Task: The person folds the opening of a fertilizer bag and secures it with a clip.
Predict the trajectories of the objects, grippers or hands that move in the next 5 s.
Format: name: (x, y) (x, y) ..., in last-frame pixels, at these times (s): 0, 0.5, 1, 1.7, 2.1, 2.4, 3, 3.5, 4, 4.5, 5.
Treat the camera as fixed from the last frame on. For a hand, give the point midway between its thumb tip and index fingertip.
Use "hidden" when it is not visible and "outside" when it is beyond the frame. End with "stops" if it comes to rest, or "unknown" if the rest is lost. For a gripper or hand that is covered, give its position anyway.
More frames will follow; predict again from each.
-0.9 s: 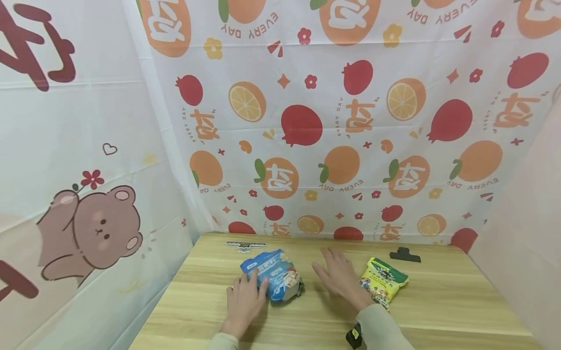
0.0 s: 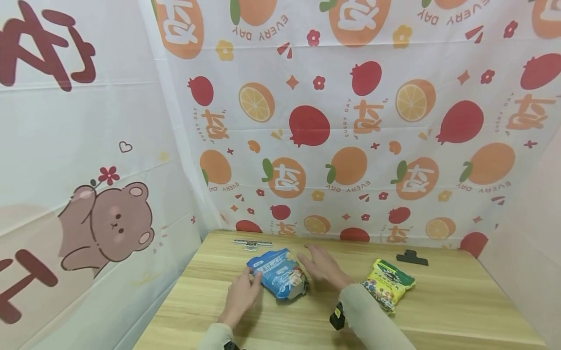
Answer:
left hand: (243, 274) (241, 273) (241, 272) (241, 271) (240, 271) (241, 271) (243, 269) (243, 267) (243, 264) (243, 261) (242, 258)
right hand: (287, 250) (281, 252) (278, 256) (277, 258) (279, 258) (282, 257) (284, 256) (283, 255) (282, 255) stops

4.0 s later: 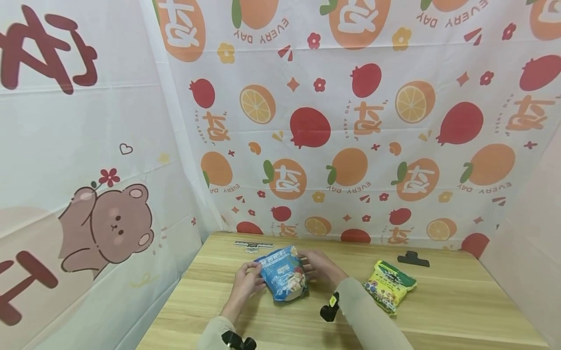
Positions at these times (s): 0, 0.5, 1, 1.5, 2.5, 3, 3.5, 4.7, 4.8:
blue fertilizer bag: (283, 273) (282, 271) (281, 269) (280, 266) (280, 260) (281, 259) (280, 257) (282, 260) (282, 262)
left hand: (244, 266) (244, 262) (243, 259) (243, 259) (244, 257) (245, 258) (246, 258) (247, 251) (247, 251)
right hand: (283, 256) (281, 254) (283, 252) (282, 252) (283, 251) (285, 252) (286, 250) (288, 237) (287, 236)

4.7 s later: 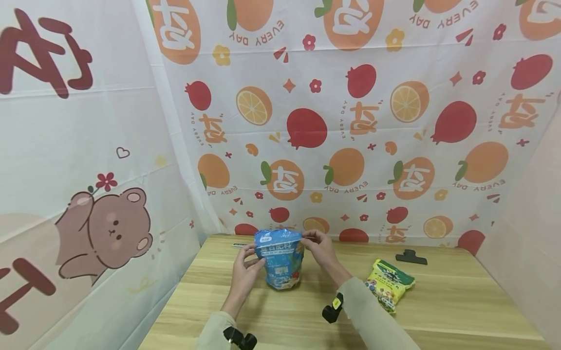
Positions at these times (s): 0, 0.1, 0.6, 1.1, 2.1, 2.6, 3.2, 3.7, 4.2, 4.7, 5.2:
blue fertilizer bag: (280, 261) (281, 263) (282, 264) (280, 266) (282, 270) stops
left hand: (245, 253) (246, 252) (251, 254) (256, 256) (266, 254) (265, 252) (265, 253) (265, 255) (264, 257) stops
right hand: (287, 238) (286, 237) (277, 242) (269, 247) (267, 252) (265, 252) (266, 254) (266, 257) stops

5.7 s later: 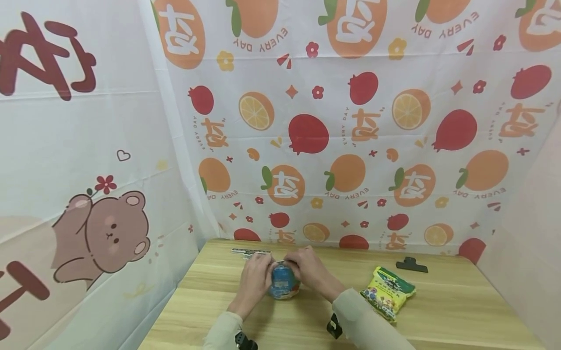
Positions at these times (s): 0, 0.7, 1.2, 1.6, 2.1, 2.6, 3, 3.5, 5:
left hand: (262, 267) (262, 266) (261, 266) (261, 266) (260, 266) (256, 267) (255, 268) (251, 267) (244, 266)
right hand: (268, 266) (273, 266) (275, 264) (281, 264) (282, 263) (283, 263) (282, 263) (283, 262) (288, 265)

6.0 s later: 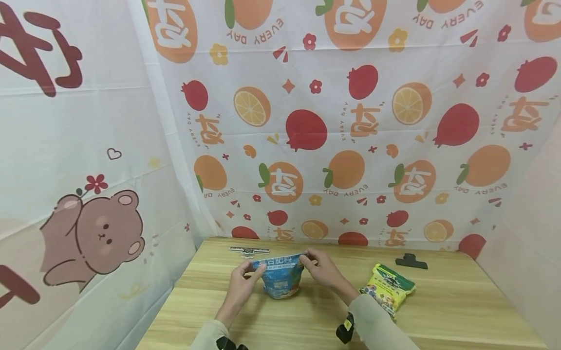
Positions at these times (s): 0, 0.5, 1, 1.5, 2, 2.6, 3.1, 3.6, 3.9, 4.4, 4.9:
left hand: (249, 265) (253, 268) (256, 268) (255, 265) (255, 265) (254, 268) (252, 263) (251, 260) (253, 265) (269, 263) (274, 262)

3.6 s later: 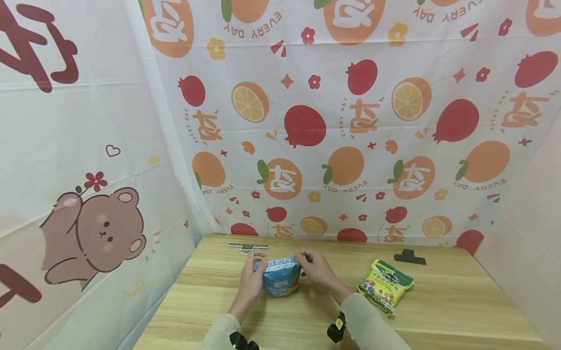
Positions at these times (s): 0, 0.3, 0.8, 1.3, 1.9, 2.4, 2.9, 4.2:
left hand: (250, 257) (252, 261) (268, 260) (273, 259) (283, 259) (281, 261) (270, 262) (244, 263)

